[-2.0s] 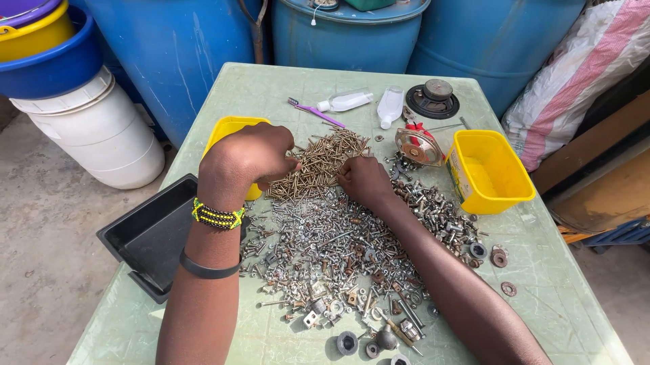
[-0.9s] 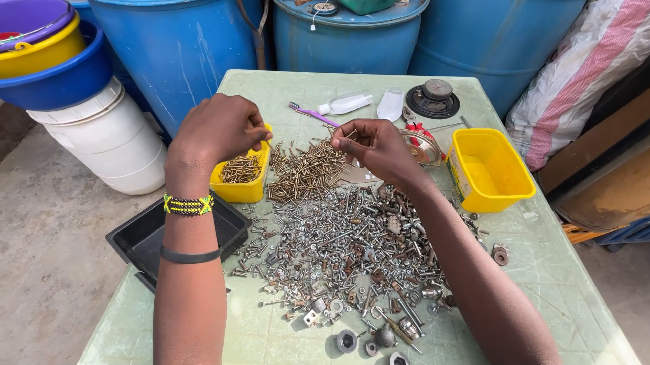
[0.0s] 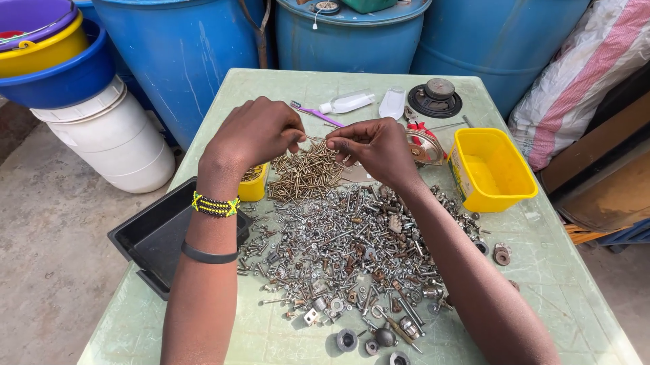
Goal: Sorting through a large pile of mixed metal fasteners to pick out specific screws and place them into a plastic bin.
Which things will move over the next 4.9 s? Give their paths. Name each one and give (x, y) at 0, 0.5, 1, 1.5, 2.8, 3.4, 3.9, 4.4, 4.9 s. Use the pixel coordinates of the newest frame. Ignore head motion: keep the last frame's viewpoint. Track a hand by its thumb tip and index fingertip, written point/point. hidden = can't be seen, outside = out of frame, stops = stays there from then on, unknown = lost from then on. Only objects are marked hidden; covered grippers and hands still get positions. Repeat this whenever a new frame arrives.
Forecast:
brass screw: hidden (318, 141) (333, 132) hidden hidden hidden hidden hidden hidden
left hand: (296, 133)/(302, 142) (251, 135)/(256, 127) (323, 140)/(323, 141) (261, 131)/(259, 126) (275, 127)/(279, 113) (255, 112)/(258, 108) (281, 140)/(288, 125) (281, 120)/(283, 125) (268, 125)/(275, 119)
right hand: (330, 145)/(330, 137) (329, 148)/(321, 139) (329, 138)/(331, 105) (345, 177)/(342, 172) (350, 168)/(346, 164) (348, 176)/(337, 170) (349, 161)/(348, 159) (333, 167)/(331, 156) (340, 185)/(342, 185)

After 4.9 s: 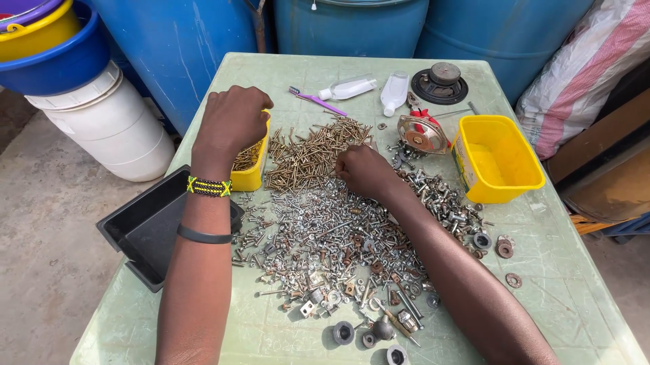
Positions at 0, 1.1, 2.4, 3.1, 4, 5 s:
left hand: (263, 112)/(271, 106) (282, 121)/(283, 134) (252, 115)/(257, 108) (280, 121)/(280, 131) (288, 151)/(290, 143) (306, 143)/(307, 147)
right hand: (340, 175)/(342, 175) (335, 138)/(337, 131) (343, 169)/(342, 167) (328, 150)/(324, 138) (330, 170)/(332, 160) (316, 132)/(320, 127)

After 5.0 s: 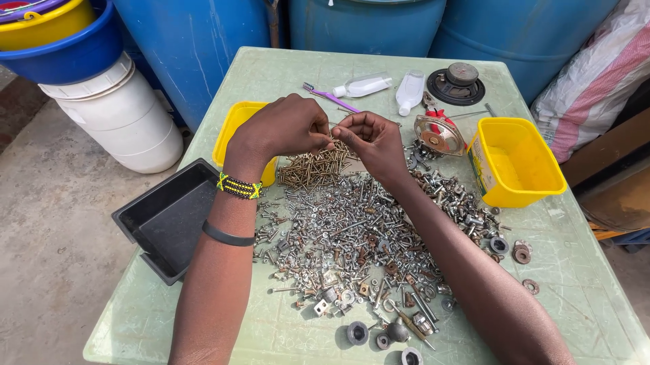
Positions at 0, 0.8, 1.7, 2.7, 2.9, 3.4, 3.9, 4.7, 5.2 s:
brass screw: hidden hidden hidden (298, 108) (271, 103) hidden hidden hidden hidden
left hand: (325, 140)/(324, 145) (283, 121)/(287, 124) (271, 101)/(264, 112) (286, 114)/(285, 124) (261, 105)/(259, 103) (282, 114)/(287, 101) (312, 144)/(320, 131) (251, 93)/(255, 92) (317, 130)/(323, 137)
right hand: (334, 130)/(338, 124) (333, 172)/(327, 166) (336, 177)/(325, 171) (334, 148)/(325, 132) (334, 172)/(320, 151) (336, 170)/(331, 166) (334, 147)/(329, 133) (335, 175)/(333, 174) (336, 128)/(336, 120)

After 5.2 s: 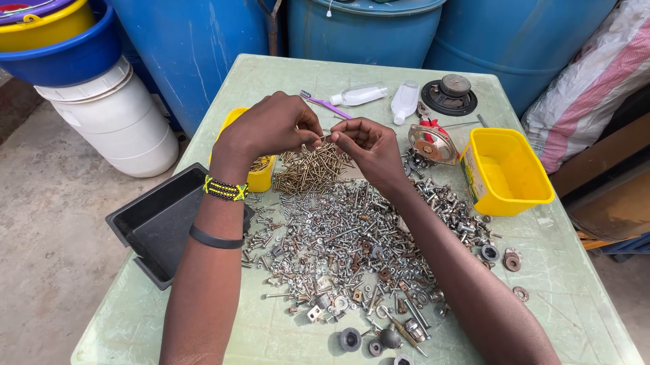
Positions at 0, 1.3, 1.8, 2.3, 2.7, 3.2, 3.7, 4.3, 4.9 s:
brass screw: hidden hidden hidden hidden (329, 136) (314, 133) hidden hidden hidden
left hand: (312, 138)/(318, 145) (323, 148)/(326, 151) (259, 121)/(265, 113) (286, 135)/(297, 133) (319, 150)/(321, 154) (303, 132)/(304, 139) (249, 114)/(251, 127) (327, 153)/(326, 162) (273, 114)/(274, 117)
right hand: (331, 136)/(332, 129) (329, 153)/(330, 131) (319, 182)/(311, 171) (326, 178)/(319, 169) (334, 142)/(334, 127) (333, 139)/(331, 121) (332, 184)/(323, 173) (334, 149)/(334, 129) (316, 193)/(316, 190)

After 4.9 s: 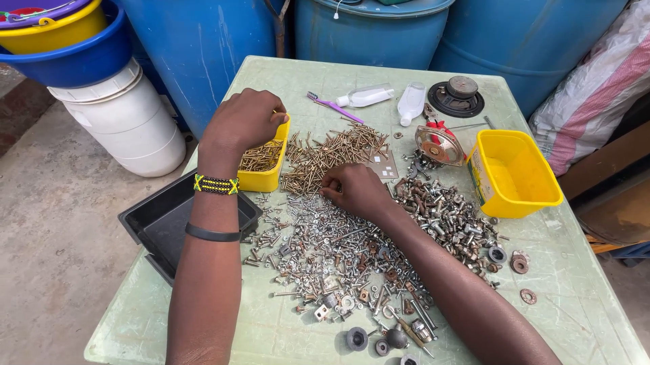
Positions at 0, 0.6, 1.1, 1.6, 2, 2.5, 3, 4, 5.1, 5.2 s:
left hand: (283, 115)/(283, 118) (309, 148)/(316, 144) (310, 146)/(317, 147) (330, 138)/(331, 144) (278, 107)/(271, 104) (293, 111)/(293, 120) (305, 126)/(304, 134) (319, 127)/(319, 135) (321, 151)/(328, 152) (328, 152)/(331, 155)
right hand: (323, 194)/(324, 191) (327, 187)/(328, 185) (338, 186)/(337, 179) (334, 156)/(333, 140) (339, 171)/(337, 169) (331, 186)/(332, 181) (329, 185)/(326, 181) (350, 138)/(347, 132) (337, 148)/(338, 138) (340, 145)/(342, 135)

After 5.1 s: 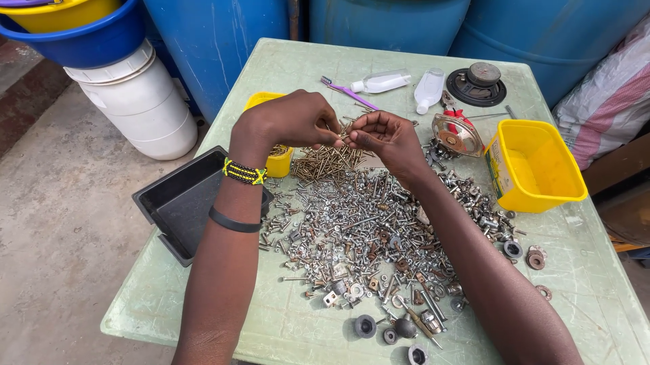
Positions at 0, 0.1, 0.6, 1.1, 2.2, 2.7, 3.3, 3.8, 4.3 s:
left hand: (335, 138)/(342, 138) (341, 139)/(345, 142) (286, 110)/(285, 100) (311, 125)/(317, 120) (346, 133)/(345, 132) (273, 99)/(272, 107) (328, 131)/(336, 136) (259, 117)/(267, 123) (301, 119)/(308, 116)
right hand: (351, 135)/(352, 124) (354, 131)/(356, 121) (353, 162)/(347, 152) (353, 163)/(352, 159) (359, 126)/(356, 127) (333, 146)/(330, 142) (343, 132)/(343, 128) (348, 178)/(353, 170) (360, 165)/(354, 155)

